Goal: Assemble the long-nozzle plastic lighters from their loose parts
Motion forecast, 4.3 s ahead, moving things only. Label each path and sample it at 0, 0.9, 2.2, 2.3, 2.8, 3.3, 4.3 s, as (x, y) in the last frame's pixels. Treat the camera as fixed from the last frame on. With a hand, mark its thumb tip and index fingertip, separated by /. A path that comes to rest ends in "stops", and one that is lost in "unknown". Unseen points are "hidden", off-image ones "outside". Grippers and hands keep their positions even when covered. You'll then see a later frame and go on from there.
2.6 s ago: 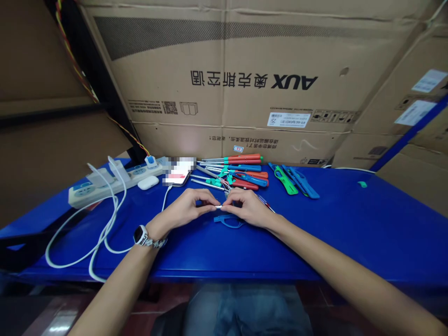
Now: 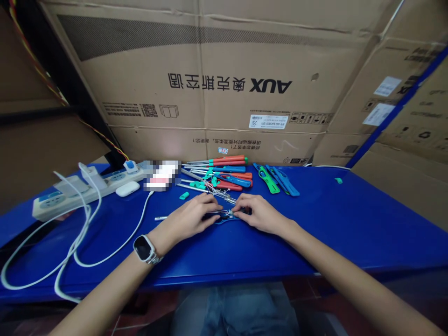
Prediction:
silver nozzle tube: (165, 218) (167, 220) (162, 226) (161, 226) (160, 228) (156, 227) (158, 223)
left hand: (218, 216)/(223, 213) (218, 213)/(221, 215) (215, 211)/(218, 214) (215, 212)/(217, 215) (215, 213)/(217, 215) (209, 219)/(218, 218) (208, 217)/(217, 218)
right hand: (235, 213)/(232, 214) (227, 210)/(226, 213) (225, 212)/(226, 214) (225, 213)/(226, 213) (228, 211)/(226, 214) (230, 211)/(227, 213) (226, 208)/(224, 210)

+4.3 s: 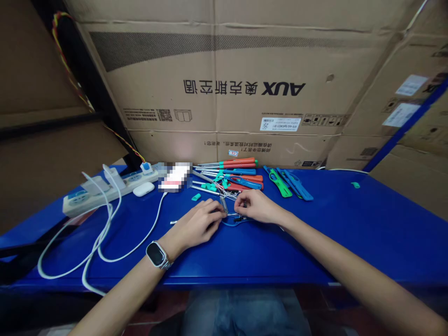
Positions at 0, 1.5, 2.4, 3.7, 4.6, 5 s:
silver nozzle tube: (174, 222) (212, 218) (212, 218) hidden (175, 222) (177, 222)
small green trigger piece: hidden (223, 187) (231, 195) (231, 216) (234, 216) (235, 216)
left hand: (220, 219)/(228, 219) (222, 194)/(229, 185) (229, 201)/(233, 197) (228, 214)/(229, 216) stops
right hand: (237, 209)/(235, 212) (224, 192)/(228, 194) (233, 190)/(234, 199) (246, 217)/(246, 226) stops

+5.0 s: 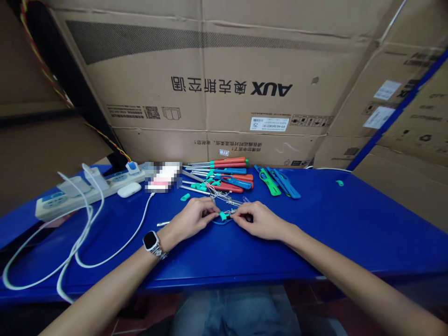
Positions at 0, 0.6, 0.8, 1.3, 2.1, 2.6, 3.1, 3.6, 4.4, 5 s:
silver nozzle tube: (164, 224) (162, 226) (162, 225) hidden hidden (198, 217) (198, 217) hidden hidden (169, 204)
blue lighter cover shell: (237, 183) (237, 183) (237, 183) (237, 183) (237, 183) (238, 180) (230, 187) (228, 209) (232, 214) (228, 209)
left hand: (218, 214)/(220, 216) (219, 213)/(221, 217) (218, 215)/(220, 215) (217, 223)/(214, 226) (214, 221)/(218, 218) (218, 188)/(220, 189) (214, 195)/(222, 189) (211, 210)/(214, 204) (211, 217)/(214, 215) (212, 211)/(214, 208)
right hand: (236, 220)/(235, 225) (222, 218)/(224, 214) (222, 217)/(223, 213) (225, 217)/(221, 214) (230, 202)/(224, 198) (237, 184)/(236, 186) (238, 193)/(236, 194) (238, 213)/(232, 204) (239, 219)/(234, 211) (235, 218)/(230, 205)

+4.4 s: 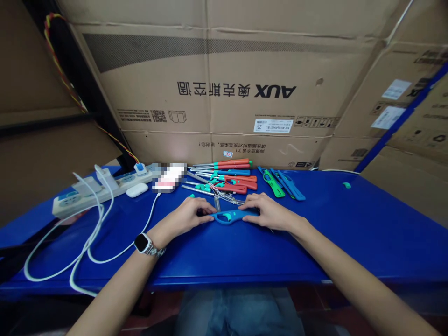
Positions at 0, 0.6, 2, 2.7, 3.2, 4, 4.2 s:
blue long-nozzle lighter body: (234, 217) (232, 212) (241, 236) (255, 238) (255, 242) (261, 244) (259, 241)
silver nozzle tube: hidden (174, 203) (219, 186) (218, 187) (216, 190) (222, 189) (219, 185)
blue lighter cover shell: (235, 214) (232, 209) (248, 234) (258, 236) (258, 240) (259, 244) (256, 241)
green nozzle collar: hidden hidden (206, 182) (205, 175) (204, 180) (214, 176) (209, 172)
left hand: (214, 217)/(218, 215) (215, 210)/(218, 208) (210, 183)/(207, 181) (204, 171)/(207, 175) (207, 168)/(211, 180) (217, 166)/(213, 180) (206, 158)/(218, 171)
right hand: (242, 219)/(237, 211) (239, 218)/(234, 205) (226, 197)/(223, 204) (227, 198)/(222, 207) (224, 200)/(220, 209) (224, 198)/(224, 209) (224, 195)/(225, 208)

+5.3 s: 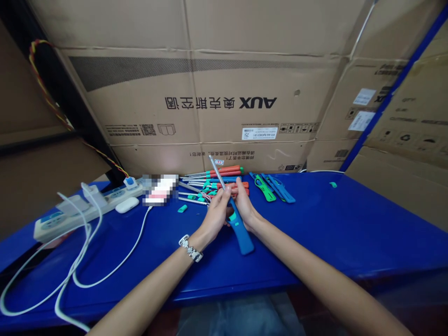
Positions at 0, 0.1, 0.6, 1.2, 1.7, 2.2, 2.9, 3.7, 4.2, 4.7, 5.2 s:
blue long-nozzle lighter body: (239, 230) (240, 229) (221, 216) (219, 209) (219, 207) (218, 218) (225, 229) (221, 231) stops
silver nozzle tube: (216, 170) (215, 170) (192, 171) (189, 167) (190, 169) (174, 198) (150, 244) (176, 240) stops
small green trigger piece: hidden hidden hidden (213, 202) (214, 202) hidden hidden (211, 230) stops
blue lighter cover shell: (241, 230) (242, 229) (222, 216) (220, 209) (220, 207) (223, 216) (227, 228) (222, 230) stops
green nozzle collar: hidden hidden hidden (207, 187) (205, 187) hidden hidden (190, 238) stops
purple-handled screwdriver: hidden hidden hidden hidden hidden hidden (248, 209) (205, 187) (212, 195) (228, 188) (244, 185)
right hand: (234, 177)/(216, 195) (237, 176)/(220, 194) (214, 200)/(217, 203) (216, 200)/(214, 214) (215, 201)/(215, 216) (227, 215)/(229, 222) (245, 214)/(246, 208) (206, 190)/(208, 187) (201, 201)/(212, 198) (217, 192)/(226, 190) (234, 188)/(243, 187)

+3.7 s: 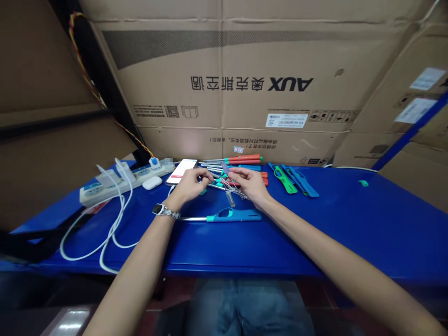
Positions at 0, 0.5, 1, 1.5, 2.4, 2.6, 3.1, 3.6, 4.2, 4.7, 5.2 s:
silver nozzle tube: (193, 219) (193, 219) (193, 219) (193, 219) (193, 219) (193, 219) (193, 219) (176, 216) (168, 211) (172, 211) (172, 211)
purple-handled screwdriver: (226, 171) (232, 180) (250, 174) (267, 172) (262, 176) (262, 175) (260, 176) (273, 168) (272, 170) (265, 177) (263, 180)
left hand: (206, 180)/(213, 183) (205, 183)/(212, 186) (223, 190)/(226, 190) (237, 194)/(234, 199) (237, 198)/(239, 191) (238, 199)/(239, 192) (238, 198)/(240, 193) (252, 223)/(246, 210) (240, 215)/(238, 209) (245, 215)/(242, 208) (244, 216)/(242, 208)
right hand: (228, 174)/(229, 171) (222, 184)/(231, 183) (238, 177)/(247, 176) (257, 174)/(265, 175) (251, 179)/(259, 180) (251, 179)/(259, 180) (250, 181)/(256, 181) (265, 171)/(271, 171) (264, 174)/(270, 172) (254, 183)/(261, 183) (254, 186)/(259, 187)

